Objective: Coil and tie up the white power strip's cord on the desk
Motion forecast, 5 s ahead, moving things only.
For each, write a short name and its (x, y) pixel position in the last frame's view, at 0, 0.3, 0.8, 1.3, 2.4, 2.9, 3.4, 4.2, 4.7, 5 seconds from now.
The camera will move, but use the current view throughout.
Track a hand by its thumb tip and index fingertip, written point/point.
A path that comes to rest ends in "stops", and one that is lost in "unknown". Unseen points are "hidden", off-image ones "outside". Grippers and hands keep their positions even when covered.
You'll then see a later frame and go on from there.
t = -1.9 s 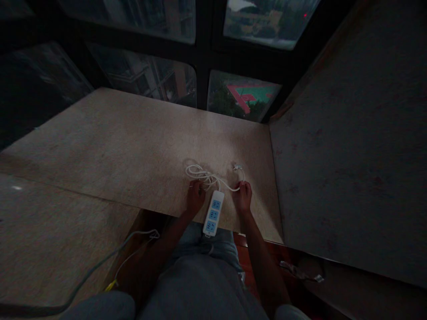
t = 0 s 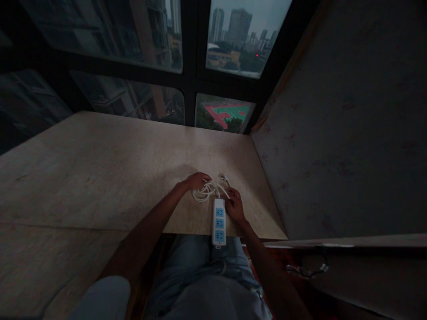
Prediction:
white power strip with cord: (220, 221) (219, 221) (216, 210) (220, 197) (217, 199) (208, 194) stops
left hand: (204, 182)/(211, 181) (204, 183)/(207, 185) (203, 177)/(201, 174) (199, 176)/(196, 178) (195, 183)/(192, 186) (195, 186)/(196, 191) (188, 191)/(191, 190) (200, 187)/(201, 185) (190, 193)/(196, 184) (181, 194)/(184, 191)
right hand: (227, 199)/(223, 195) (226, 196)/(224, 192) (232, 191)/(228, 187) (240, 174)/(239, 171) (216, 178)/(216, 167) (200, 193)/(197, 186) (206, 190)/(204, 188) (208, 192)/(205, 189) (208, 190)/(207, 187) (210, 188)/(208, 187)

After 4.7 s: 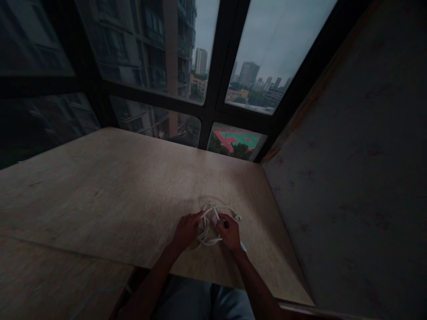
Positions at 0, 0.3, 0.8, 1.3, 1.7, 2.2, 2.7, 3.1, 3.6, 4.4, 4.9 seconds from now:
white power strip with cord: (218, 227) (217, 224) (216, 224) (218, 226) (217, 225) (218, 223) (218, 224) (216, 226) (218, 233) (220, 231) (224, 235)
left hand: (198, 221)/(205, 212) (188, 222)/(192, 219) (188, 215)/(186, 225) (214, 213)/(212, 210) (212, 214)/(205, 221) (209, 210)/(202, 221) (204, 213)/(196, 222) (209, 216)/(205, 226) (214, 215)/(216, 221) (210, 213)/(208, 220) (211, 214)/(207, 222)
right hand: (218, 221)/(216, 216) (220, 219)/(217, 217) (219, 220)/(216, 218) (220, 220)/(216, 218) (220, 218)/(217, 219) (222, 217)/(221, 221) (223, 214)/(221, 218) (219, 215)/(218, 221) (221, 216)/(218, 221) stops

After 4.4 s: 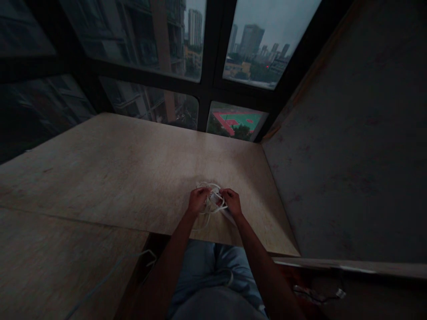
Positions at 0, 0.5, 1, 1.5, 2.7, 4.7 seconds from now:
white power strip with cord: (220, 204) (224, 206) (225, 208) (225, 208) (222, 207) (253, 197)
left hand: (211, 188)/(209, 195) (211, 189)/(209, 196) (215, 193)/(213, 198) (218, 192)/(215, 197) (93, 170)/(100, 171) (170, 186)/(166, 183)
right hand: (221, 190)/(220, 193) (222, 189)/(222, 193) (222, 191)/(221, 195) (224, 189)/(224, 195) (215, 206)/(217, 193) (252, 188)/(257, 184)

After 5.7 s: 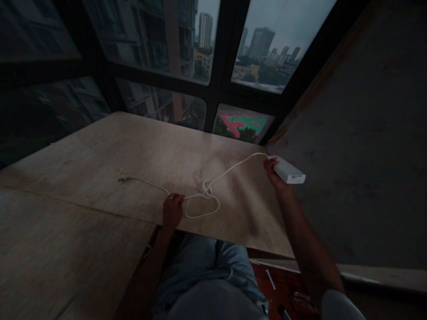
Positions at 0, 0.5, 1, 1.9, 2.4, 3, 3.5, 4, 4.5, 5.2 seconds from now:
white power strip with cord: (288, 171) (288, 180) (281, 194) (250, 205) (245, 200) (253, 201) (250, 196) (242, 193) (247, 197) (253, 208)
left hand: (182, 200)/(187, 199) (170, 189)/(173, 188) (182, 183)/(184, 183) (188, 190)/(189, 191) (197, 198)/(198, 196) (210, 192)/(211, 193) (229, 180)/(232, 182) (227, 184)/(225, 181) (210, 190)/(208, 189) (211, 200)/(210, 200)

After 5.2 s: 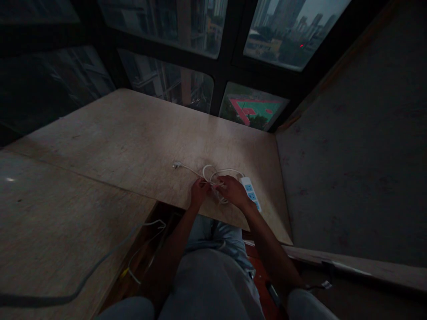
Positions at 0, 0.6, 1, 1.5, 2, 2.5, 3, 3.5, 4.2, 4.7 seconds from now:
white power strip with cord: (250, 194) (245, 198) (245, 195) (246, 194) (252, 196) (249, 190) (249, 200) (248, 202) (251, 200) (250, 197)
left hand: (210, 183)/(209, 183) (202, 180)/(203, 183) (200, 179)/(201, 181) (207, 182)/(209, 181) (225, 211)/(220, 181) (180, 172)/(186, 171) (154, 164)/(157, 163) (149, 176)/(143, 176) (154, 167)/(158, 174) (150, 161)/(150, 166)
right hand: (217, 186)/(216, 179) (236, 173)/(233, 173) (258, 174)/(259, 174) (259, 167)/(268, 161) (238, 162)/(243, 158) (218, 164)/(215, 161) (228, 176)/(223, 175) (237, 175)/(234, 174) (248, 174)/(245, 173) (248, 174)/(245, 173)

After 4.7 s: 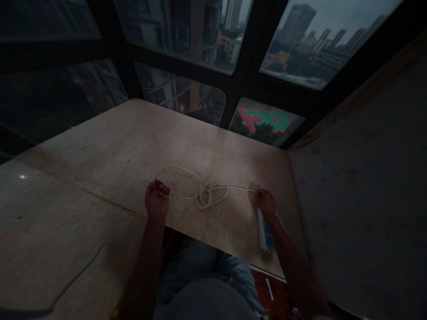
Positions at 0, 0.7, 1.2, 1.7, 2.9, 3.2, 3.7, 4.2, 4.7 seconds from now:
white power strip with cord: (266, 228) (266, 230) (266, 228) (266, 229) (273, 238) (276, 239) (274, 236) (272, 238) (278, 241)
left hand: (158, 182)/(158, 187) (162, 194)/(162, 193) (179, 185)/(177, 174) (190, 175)/(189, 178) (199, 190)/(199, 195) (184, 185)/(187, 182) (186, 179)/(189, 177) (199, 177)/(201, 174) (226, 180)/(229, 181)
right hand: (260, 195)/(257, 193) (258, 195)/(256, 193) (242, 195)/(237, 186) (235, 189)/(231, 186) (273, 182)/(272, 181) (295, 183)/(295, 182) (285, 186)/(284, 185) (244, 195)/(241, 186) (230, 201)/(236, 186)

